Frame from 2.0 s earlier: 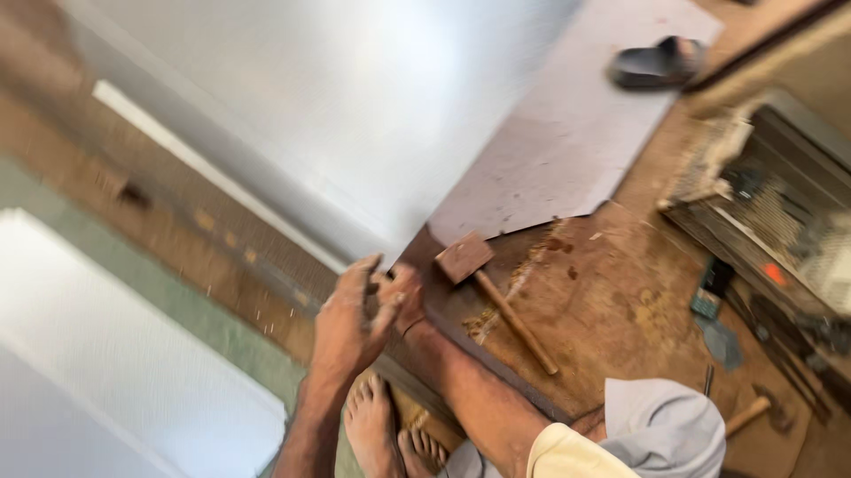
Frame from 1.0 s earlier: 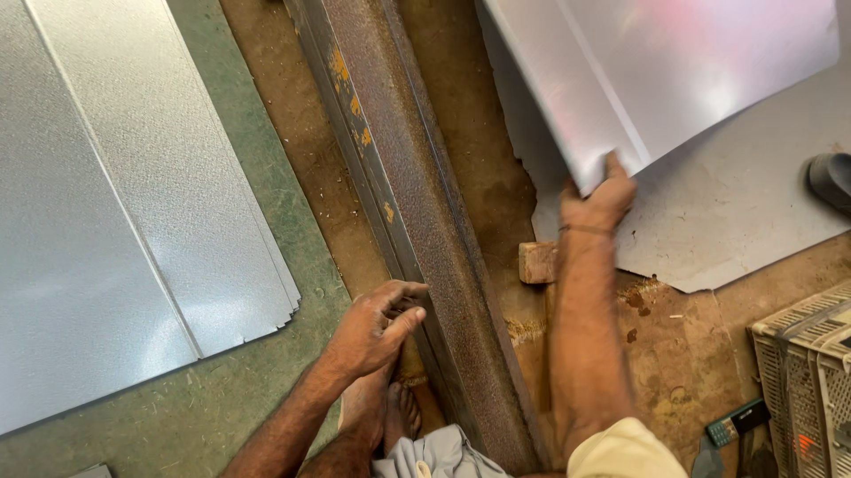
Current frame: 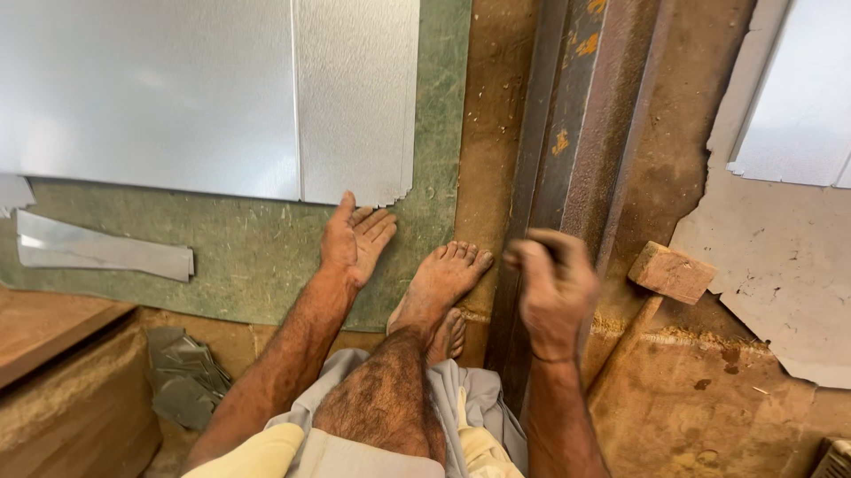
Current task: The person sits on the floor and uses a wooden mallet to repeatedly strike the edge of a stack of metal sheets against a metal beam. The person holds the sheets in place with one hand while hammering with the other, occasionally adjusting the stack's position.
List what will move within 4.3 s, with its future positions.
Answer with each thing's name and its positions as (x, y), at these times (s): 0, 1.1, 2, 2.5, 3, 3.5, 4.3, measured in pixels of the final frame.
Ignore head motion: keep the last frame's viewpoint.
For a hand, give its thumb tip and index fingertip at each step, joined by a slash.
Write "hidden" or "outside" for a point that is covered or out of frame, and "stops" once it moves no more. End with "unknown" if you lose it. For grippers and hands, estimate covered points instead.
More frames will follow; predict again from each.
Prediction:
shiny grooved metal sheet: (199, 80) (199, 42) outside (341, 50) (377, 111) (394, 112) (406, 106)
wooden mallet: (652, 305) (652, 305) (652, 305) (652, 305) (693, 278) outside outside
left hand: (344, 194)/(371, 209) (286, 197)/(309, 195) (468, 197)/(465, 203) (551, 234)/(561, 234) (556, 230)/(565, 232) stops
right hand: (534, 244)/(531, 238) (398, 189)/(397, 196) (621, 195)/(636, 203) (600, 205)/(612, 212) (646, 339)/(661, 354) (701, 376)/(715, 362) (698, 383)/(691, 362)

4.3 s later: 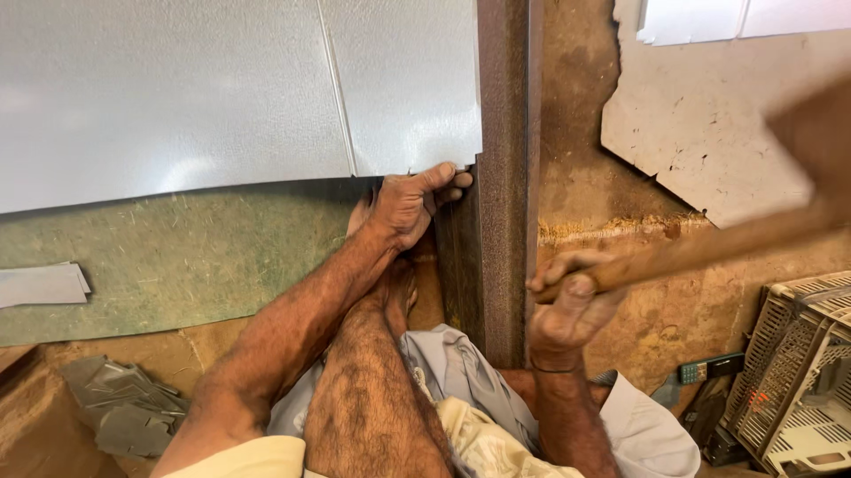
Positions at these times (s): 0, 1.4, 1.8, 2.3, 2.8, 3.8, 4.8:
shiny grooved metal sheet: (239, 73) outside outside outside outside outside outside
wooden mallet: (785, 219) (774, 172) outside outside (732, 402) hidden outside
left hand: (444, 177)/(455, 178) (407, 171)/(423, 171) (374, 158)/(377, 165) (348, 175)/(353, 187) (369, 189)/(366, 215) outside outside
right hand: (581, 287)/(576, 269) (640, 286)/(600, 295) outside/(573, 477) outside (590, 452)/(565, 448) outside outside

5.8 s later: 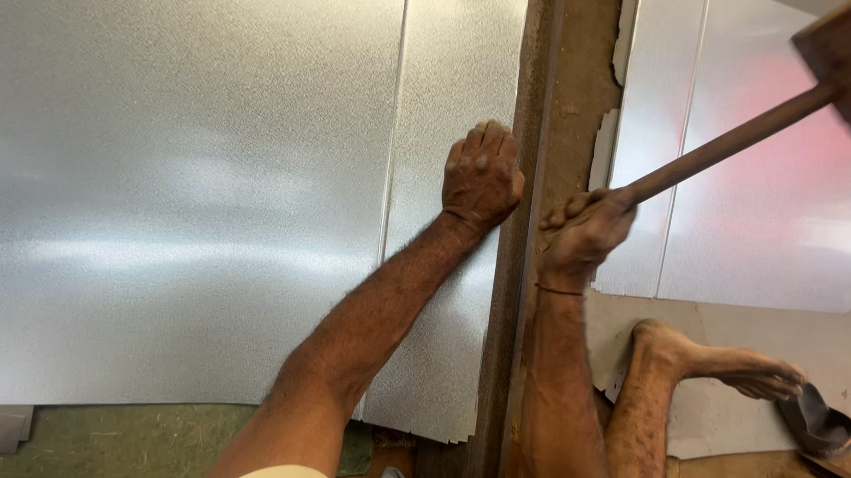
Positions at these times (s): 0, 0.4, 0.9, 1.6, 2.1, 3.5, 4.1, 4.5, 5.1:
shiny grooved metal sheet: (246, 193) (241, 193) (246, 217) (343, 158) (278, 150) (286, 151) (296, 157) (301, 155) (296, 175)
wooden mallet: (798, 106) (733, 121) (568, 115) (706, 51) (582, 163) (618, 147) (711, 214) (589, 180) (663, 283)
left hand: (504, 171)/(504, 139) (503, 172)/(503, 141) (506, 175)/(500, 141) (519, 235)/(514, 168) (519, 236)/(514, 169) (508, 217)/(516, 153) (510, 231)/(507, 165) (512, 236)/(509, 161) (477, 269)/(481, 172)
right hand: (624, 191)/(594, 190) (612, 189)/(580, 200) (553, 204)/(541, 228) (629, 188)/(614, 196) (572, 259)/(570, 269) (592, 247)/(560, 262) (606, 266)/(574, 270) (568, 261)/(552, 278) (579, 331)/(576, 335)

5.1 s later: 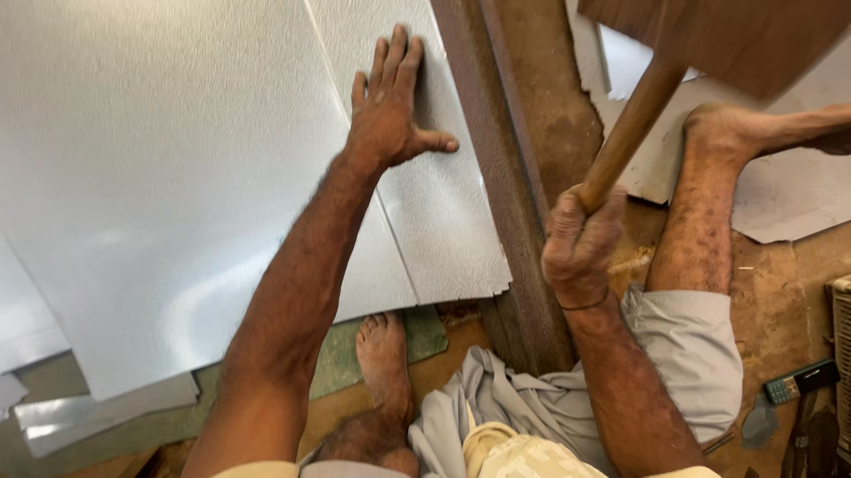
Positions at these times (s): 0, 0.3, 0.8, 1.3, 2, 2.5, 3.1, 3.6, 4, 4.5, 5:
shiny grooved metal sheet: (226, 159) (239, 168) (248, 187) (255, 180) (247, 187) (239, 187) (226, 205) (212, 204) (207, 201) (206, 184) (188, 180)
wooden mallet: (661, 80) (624, 151) (572, 180) (613, 214) (547, 210) (663, 194) (612, 144) (436, 106) (468, 100) (516, 46) (416, 10)
left hand: (457, 162)/(415, 49) (456, 161)/(412, 50) (444, 161)/(443, 65) (447, 154)/(432, 67) (451, 147)/(423, 53) (448, 149)/(418, 61) (451, 150)/(426, 46) (445, 143)/(402, 26) (444, 141)/(399, 22) (445, 141)/(396, 16) (451, 94)/(389, 3)
right hand: (566, 189)/(574, 191) (567, 230)/(577, 231) (569, 273)/(576, 281) (574, 285)/(571, 297) (541, 294)/(556, 296) (565, 253)/(576, 266) (563, 219)/(572, 226) (518, 198)/(537, 201) (515, 188)/(527, 204) (530, 153)/(552, 151) (509, 119)/(536, 108)

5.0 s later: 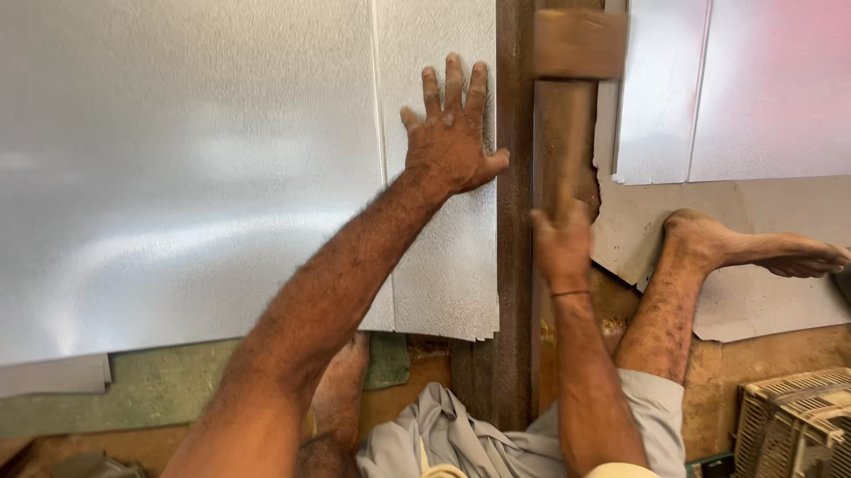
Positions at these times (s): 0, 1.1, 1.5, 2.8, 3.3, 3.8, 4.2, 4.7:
shiny grooved metal sheet: (226, 153) (220, 137) (224, 140) (282, 198) (287, 202) (286, 197) (281, 184) (279, 166)
wooden mallet: (578, 90) (560, 213) (560, 213) (583, 238) (679, 348) (713, 407) (699, 331) (610, 181)
left hand: (506, 156)/(480, 64) (284, 316)/(301, 324) (292, 293)/(300, 298) (444, 271)/(451, 273) (444, 273)/(452, 275) (446, 275)/(455, 276) (446, 273)/(455, 273) (450, 266)/(457, 268)
right hand: (546, 194)/(571, 193) (476, 266)/(482, 270) (492, 235)/(492, 242) (552, 335)/(553, 338) (578, 417)/(572, 398) (577, 396)/(570, 379) (551, 324)/(557, 317) (555, 262)/(559, 266)

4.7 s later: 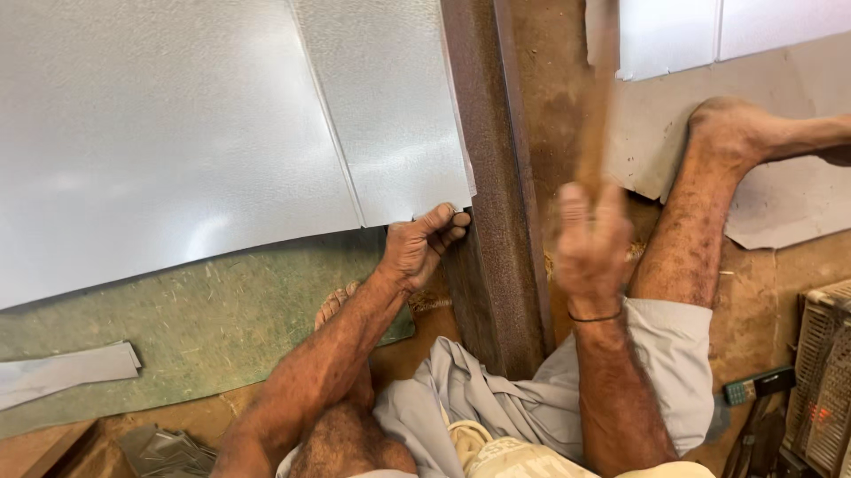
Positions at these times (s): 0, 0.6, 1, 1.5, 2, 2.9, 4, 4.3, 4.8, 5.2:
shiny grooved metal sheet: (219, 113) (223, 113) (226, 113) (225, 121) (208, 159) (198, 121) (153, 25) (199, 45) (219, 35) (219, 37)
wooden mallet: (601, 73) (558, 147) (666, 195) (805, 304) (501, 205) (575, 239) outside outside outside outside
left hand: (442, 201)/(451, 202) (438, 199)/(447, 200) (440, 196)/(449, 196) (445, 203)/(455, 206) (453, 202)/(465, 204) (371, 209)/(378, 210) (381, 78)/(372, 78) outside outside outside
right hand: (557, 183)/(563, 187) (552, 259)/(551, 265) (576, 293)/(566, 300) (656, 291)/(627, 299) (533, 281)/(543, 274) (554, 320)/(574, 329) (584, 193)/(581, 198) outside/(551, 0) outside outside

